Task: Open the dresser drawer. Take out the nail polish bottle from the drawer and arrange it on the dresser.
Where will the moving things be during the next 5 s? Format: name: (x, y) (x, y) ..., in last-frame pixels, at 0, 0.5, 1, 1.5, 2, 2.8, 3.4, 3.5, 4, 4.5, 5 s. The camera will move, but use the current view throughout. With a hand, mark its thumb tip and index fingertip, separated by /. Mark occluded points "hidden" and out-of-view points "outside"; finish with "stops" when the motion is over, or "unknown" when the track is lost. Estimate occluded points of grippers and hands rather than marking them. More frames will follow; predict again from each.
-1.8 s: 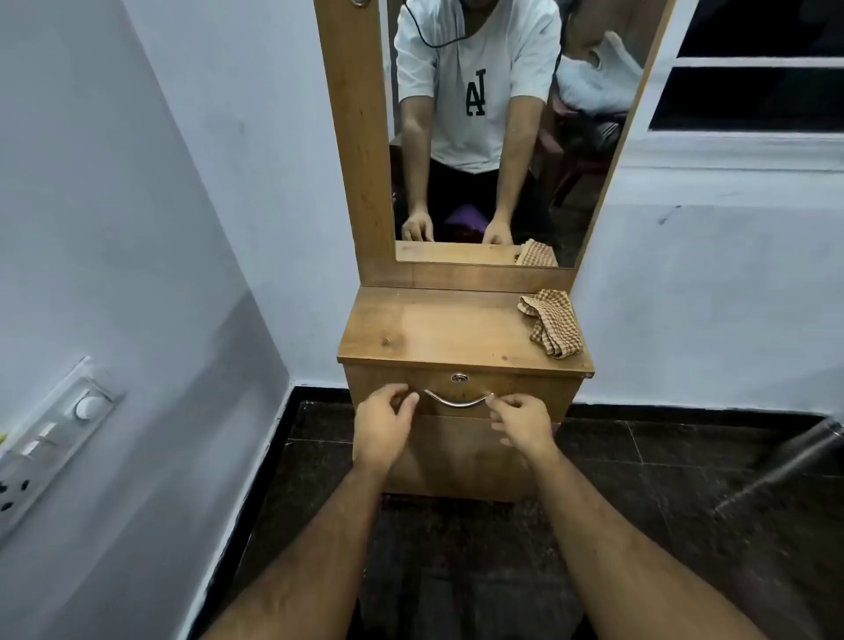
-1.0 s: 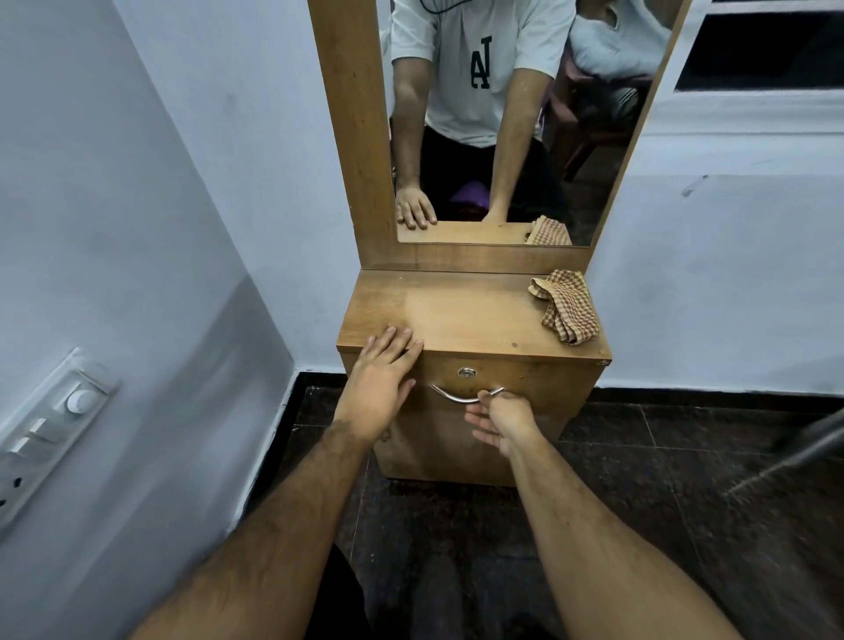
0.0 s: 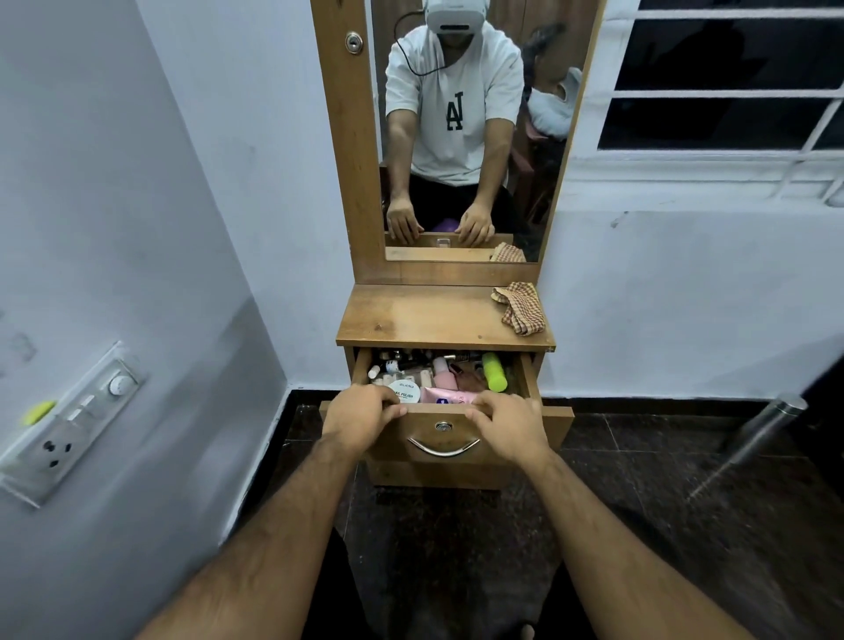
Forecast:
wooden dresser drawer: (444, 413) (443, 432) (443, 440) (443, 446) (449, 455) stops
yellow nail polish bottle: hidden hidden hidden hidden hidden hidden (394, 381) (384, 376) (374, 375) (374, 379) (356, 340)
beige glitter nail polish bottle: hidden (406, 387) (406, 387) (406, 387) (406, 387) (406, 387) (406, 387) (406, 387) (404, 384) (426, 385) (418, 368)
left hand: (406, 403)/(398, 400) (402, 442)/(394, 434) (401, 461)/(392, 453) (401, 473)/(392, 463) (353, 401)/(356, 389) (364, 394)/(372, 378) (396, 393)/(390, 378) (389, 387)/(382, 373) (381, 386)/(369, 371) (380, 390)/(368, 375) (368, 355)/(355, 340)
right hand: (468, 404)/(471, 406) (467, 441)/(472, 440) (469, 457)/(475, 457) (465, 476)/(475, 475) (442, 411)/(446, 408) (394, 393)/(395, 388) (408, 366)/(410, 373) (419, 363)/(420, 370) (424, 398)/(428, 398) (423, 398)/(433, 396) (412, 384)/(416, 379)

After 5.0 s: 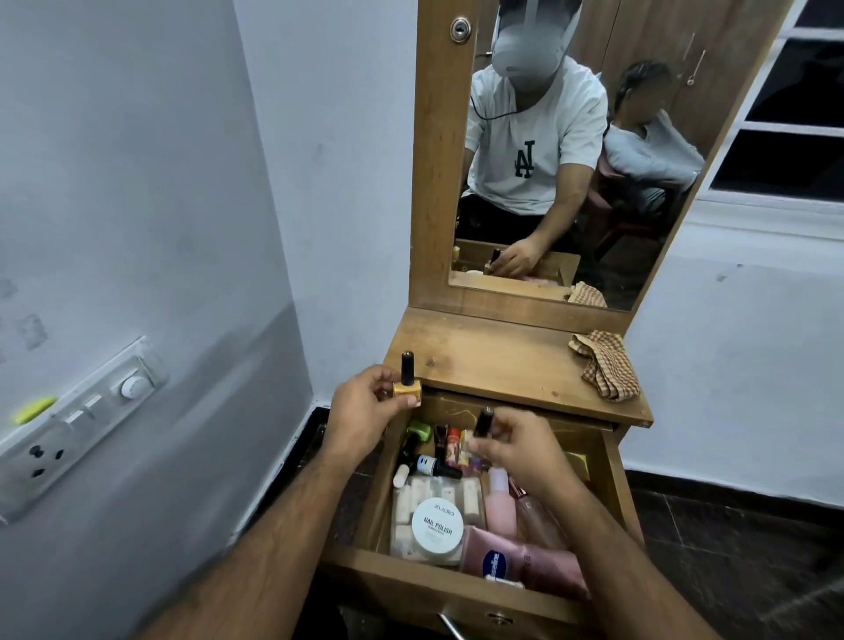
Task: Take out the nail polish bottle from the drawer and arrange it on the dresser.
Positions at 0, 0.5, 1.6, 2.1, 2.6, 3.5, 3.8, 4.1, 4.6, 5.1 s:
yellow nail polish bottle: (407, 383) (425, 320) (426, 304) stops
beige glitter nail polish bottle: (481, 433) (472, 329) (447, 310) stops
lime green nail polish bottle: (417, 434) (417, 434) (417, 434) (417, 434) (425, 437) (441, 442) (449, 431) (422, 414) (409, 403) (402, 404)
dark brown nail polish bottle: (440, 439) (440, 439) (440, 439) (440, 439) (440, 439) (440, 439) (440, 439) (440, 439) (446, 448) (452, 458)
left hand: (417, 402)/(404, 380) (427, 328)/(420, 311) (416, 313)/(403, 299) (424, 417)/(423, 409) (404, 446)/(413, 442) (435, 420)/(434, 420) (445, 435)/(438, 414) (424, 420)/(418, 410) (410, 406)/(403, 393) (404, 409)/(395, 396)
right hand: (468, 449)/(475, 443) (470, 329)/(471, 322) (458, 316)/(461, 303) (460, 434)/(460, 438) (483, 470)/(472, 475) (445, 451)/(445, 427) (443, 450)/(448, 435) (458, 446)/(458, 432) (457, 447)/(424, 434) (463, 446)/(453, 447)

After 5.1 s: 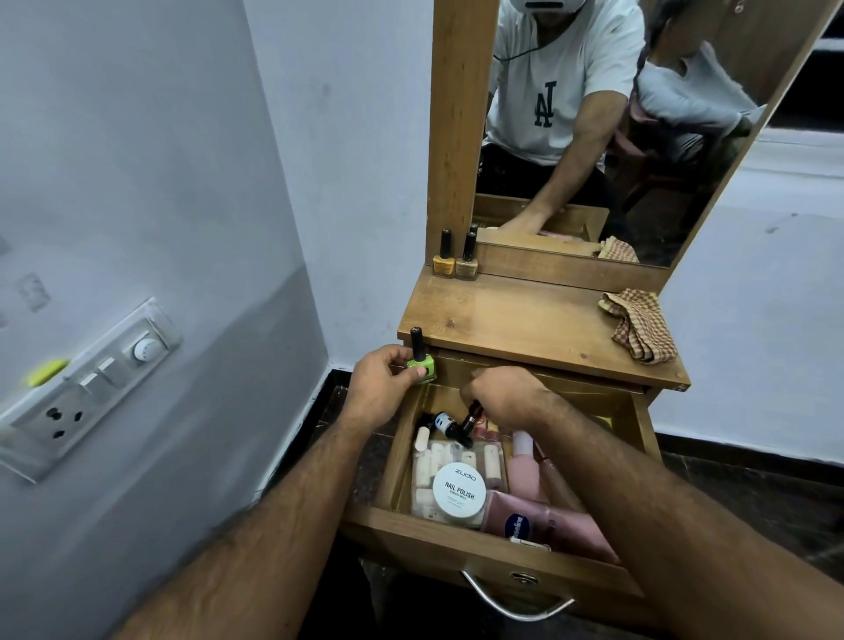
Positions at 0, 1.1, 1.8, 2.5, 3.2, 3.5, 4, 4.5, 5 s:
lime green nail polish bottle: (421, 362) (433, 280) (444, 270) stops
dark brown nail polish bottle: (472, 416) (469, 285) (467, 275) (464, 275) stops
dark nail polish with white cap: (423, 433) (423, 433) (423, 433) (423, 433) (423, 433) hidden hidden hidden (437, 412)
black nail polish with blue label: (450, 428) (450, 428) (450, 428) (450, 428) (450, 428) (450, 428) (460, 421) stops
left hand: (424, 367)/(413, 354) (432, 280)/(423, 265) (433, 273)/(432, 260) (443, 275)/(431, 264) (439, 407)/(437, 398) (421, 435)/(422, 434) (412, 428)/(418, 428) (421, 419)/(423, 417) (431, 405)/(433, 408)
right hand: (483, 404)/(473, 405) (466, 292)/(468, 282) (464, 281)/(472, 272) (466, 281)/(473, 277) (480, 417)/(482, 419) (457, 453)/(474, 454) (478, 425)/(484, 436) (476, 419)/(478, 418) (457, 427)/(462, 423)

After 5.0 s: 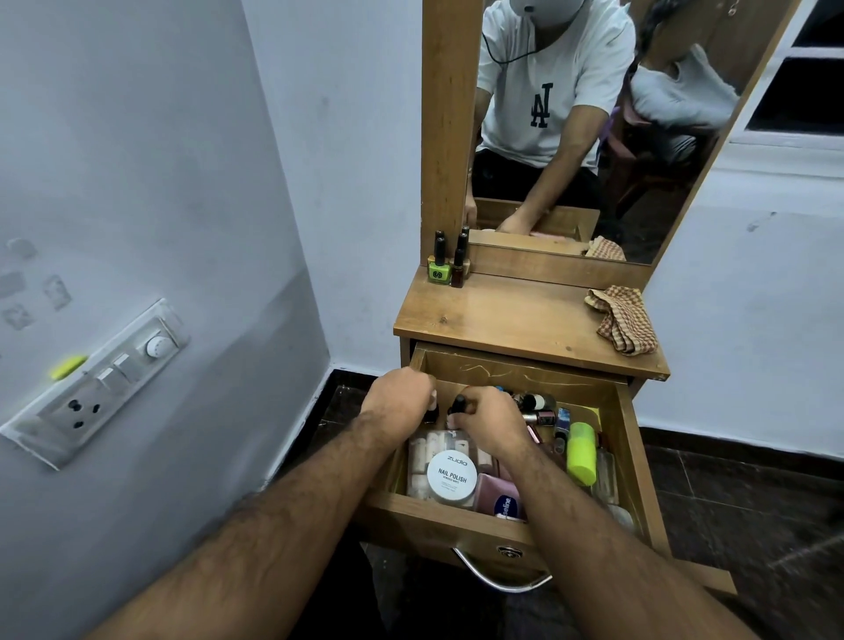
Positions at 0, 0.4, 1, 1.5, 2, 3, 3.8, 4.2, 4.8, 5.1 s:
dark nail polish with white cap: (431, 404) (434, 394) (437, 378) (428, 294) (431, 276) (437, 271) stops
black nail polish with blue label: (458, 408) (475, 395) (487, 383) (480, 301) (456, 284) stops
left hand: (426, 397)/(427, 401) (420, 402)/(428, 396) (436, 390)/(434, 368) (428, 305)/(423, 286) (423, 283)/(429, 266) (436, 283)/(427, 272) (462, 372)/(460, 365) (473, 411)/(478, 404) (493, 422)/(495, 415) (491, 421)/(493, 410)
right hand: (451, 418)/(455, 414) (473, 395)/(473, 395) (479, 387)/(489, 380) (473, 303)/(484, 288) (453, 283)/(462, 271) (453, 281)/(461, 273) (528, 361)/(530, 356) (575, 413)/(567, 404) (540, 428)/(538, 427) (551, 415)/(538, 387)

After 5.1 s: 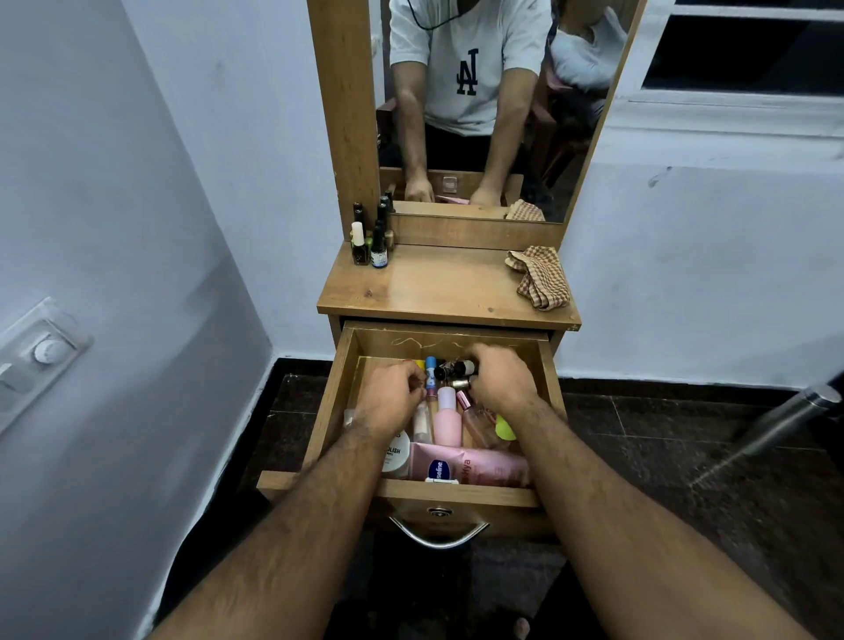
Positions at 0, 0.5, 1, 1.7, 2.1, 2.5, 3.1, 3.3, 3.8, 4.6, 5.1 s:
rose glitter polish with wide cap: (446, 371) (441, 367) (443, 367) (417, 332) (409, 274) (412, 244) (417, 235) stops
silver glitter polish with wide cap: (466, 368) (476, 370) (483, 364) (477, 348) (457, 272) (446, 247) (432, 238) stops
left hand: (423, 388)/(426, 378) (439, 378)/(437, 351) (444, 374)/(445, 357) (421, 331)/(422, 335) (423, 277)/(412, 273) (418, 246)/(407, 239) (419, 239)/(412, 239) (419, 237)/(412, 236) (417, 239)/(411, 238) (425, 284)/(420, 275) (416, 376)/(423, 368)
right hand: (480, 375)/(467, 351) (472, 384)/(465, 363) (479, 371)/(476, 353) (472, 352)/(479, 337) (448, 275)/(455, 257) (443, 249)/(447, 231) (433, 246)/(436, 239) (434, 243)/(438, 238) (431, 247)/(436, 237) (470, 264)/(475, 258) (478, 379)/(468, 373)

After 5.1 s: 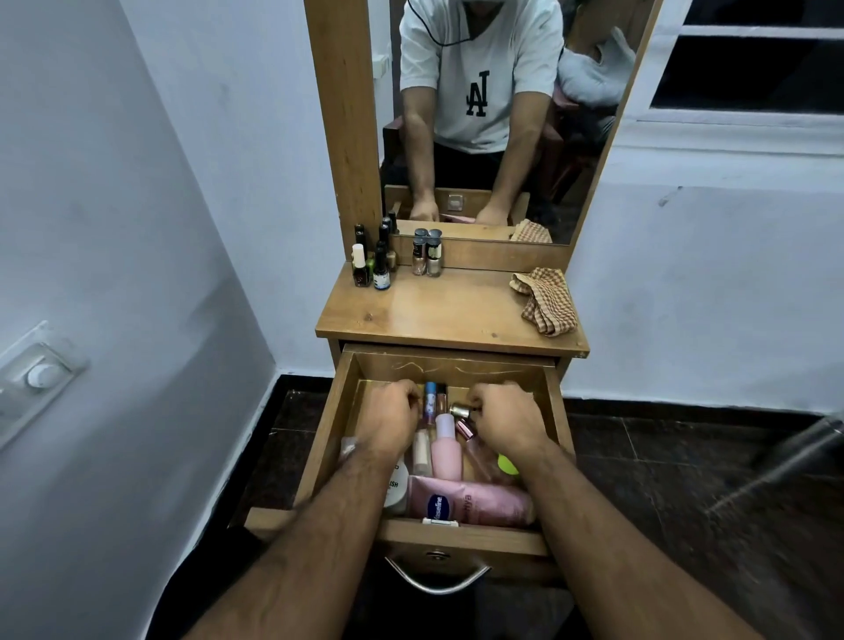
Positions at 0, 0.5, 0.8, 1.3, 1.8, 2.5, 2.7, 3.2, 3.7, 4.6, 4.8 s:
gold nail polish with dark cap: (463, 412) (485, 395) (503, 376) (529, 369) (538, 365) (518, 354) (486, 326) (444, 274) (435, 266) stops
purple bottle with blue label: (495, 418) (495, 418) (495, 418) (495, 418) (495, 420) (454, 359) (425, 302) (418, 264) stops
left hand: (416, 401)/(424, 393) (433, 407)/(445, 398) (407, 391)/(410, 377) (461, 430)/(479, 423) (474, 417)/(509, 402) (459, 376)/(449, 363) (439, 319)/(427, 308) (423, 276)/(417, 274) (418, 271)/(417, 270) (418, 273)/(416, 270) (413, 278)/(408, 268)
right hand: (482, 406)/(470, 399) (487, 395)/(482, 386) (495, 379)/(495, 370) (524, 350)/(522, 364) (535, 352)/(538, 356) (496, 354)/(521, 347) (470, 333)/(489, 322) (436, 279)/(443, 268) (434, 279)/(440, 266) (434, 278)/(442, 265) (447, 279)/(453, 270)

